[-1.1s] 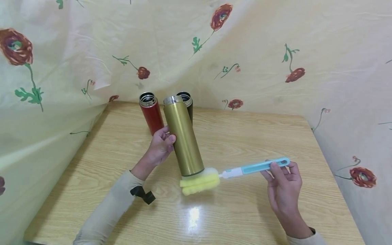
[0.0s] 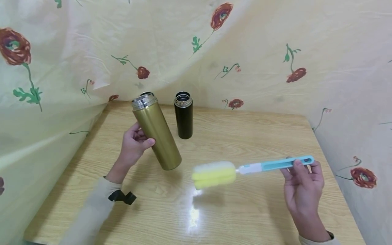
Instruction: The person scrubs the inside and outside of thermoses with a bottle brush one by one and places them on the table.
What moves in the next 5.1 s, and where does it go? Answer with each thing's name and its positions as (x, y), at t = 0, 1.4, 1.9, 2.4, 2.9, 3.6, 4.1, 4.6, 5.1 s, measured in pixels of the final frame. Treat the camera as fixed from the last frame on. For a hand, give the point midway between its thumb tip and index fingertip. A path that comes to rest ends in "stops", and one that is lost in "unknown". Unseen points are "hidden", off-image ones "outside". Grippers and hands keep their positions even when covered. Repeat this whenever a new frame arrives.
gold thermos: (157, 133) (123, 117) (124, 114) stops
bottle brush with blue handle and yellow sponge: (253, 168) (260, 164) (261, 165) stops
left hand: (161, 130) (127, 115) (127, 113) (129, 112) (130, 113) (122, 122) (138, 123) (151, 119) (157, 117)

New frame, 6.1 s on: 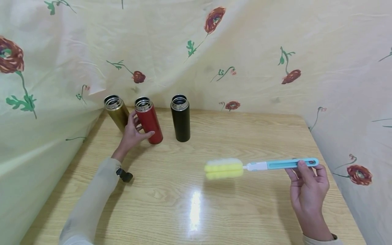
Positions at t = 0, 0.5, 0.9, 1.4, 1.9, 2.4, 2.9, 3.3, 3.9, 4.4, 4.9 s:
red thermos: (149, 120) (150, 128) (155, 133) (163, 140) (173, 144) (177, 148) (179, 150) (181, 154) (183, 157) (184, 159) (185, 162)
bottle brush with blue handle and yellow sponge: (259, 165) (258, 164) (261, 160) (270, 146) (275, 131) (266, 125) (259, 125) (258, 126) (258, 126) (255, 127) (253, 128)
left hand: (153, 121) (153, 128) (158, 134) (166, 142) (174, 148) (179, 152) (182, 153) (184, 156) (186, 159) (189, 161) (190, 163)

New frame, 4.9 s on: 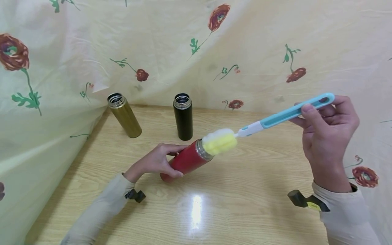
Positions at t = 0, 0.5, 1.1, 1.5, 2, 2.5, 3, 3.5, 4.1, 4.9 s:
bottle brush with blue handle and yellow sponge: (257, 127) (255, 126) (249, 127) (245, 130) (241, 132) (238, 134) (234, 138) (230, 138) (222, 143) (209, 149)
right hand: (316, 104) (313, 103) (301, 103) (295, 106) (289, 109) (286, 112) (279, 116) (274, 116) (261, 124) (244, 133)

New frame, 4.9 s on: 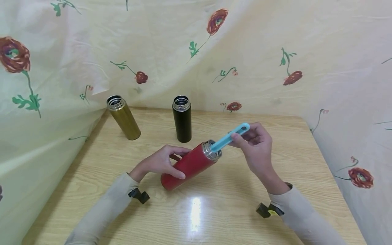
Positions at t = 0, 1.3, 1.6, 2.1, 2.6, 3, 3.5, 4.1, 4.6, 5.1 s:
bottle brush with blue handle and yellow sponge: (208, 150) (211, 150) (214, 149) (221, 145) (222, 143) (223, 143) (225, 142) (218, 145) (210, 149) (206, 150)
right hand: (242, 134) (248, 130) (251, 128) (260, 123) (264, 121) (265, 121) (268, 120) (259, 124) (246, 130) (242, 134)

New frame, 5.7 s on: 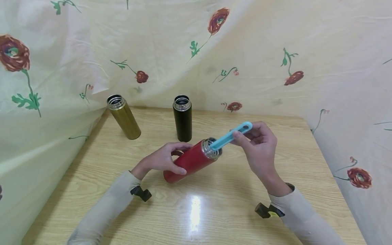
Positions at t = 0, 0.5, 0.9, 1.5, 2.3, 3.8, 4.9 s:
bottle brush with blue handle and yellow sponge: (208, 149) (214, 145) (220, 144) (224, 143) (219, 146) (209, 150) (216, 148)
right hand: (244, 132) (252, 126) (261, 123) (266, 121) (258, 126) (244, 133) (255, 127)

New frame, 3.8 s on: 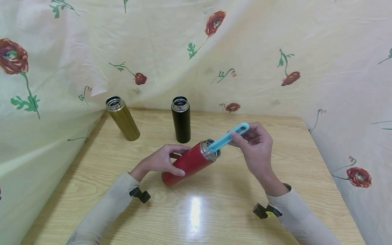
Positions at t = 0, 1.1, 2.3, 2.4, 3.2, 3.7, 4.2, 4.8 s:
bottle brush with blue handle and yellow sponge: (207, 150) (214, 148) (211, 149) (210, 150) (206, 151) (212, 148) (218, 145) (221, 145)
right hand: (241, 133) (252, 127) (249, 129) (246, 131) (241, 133) (249, 128) (259, 125) (264, 124)

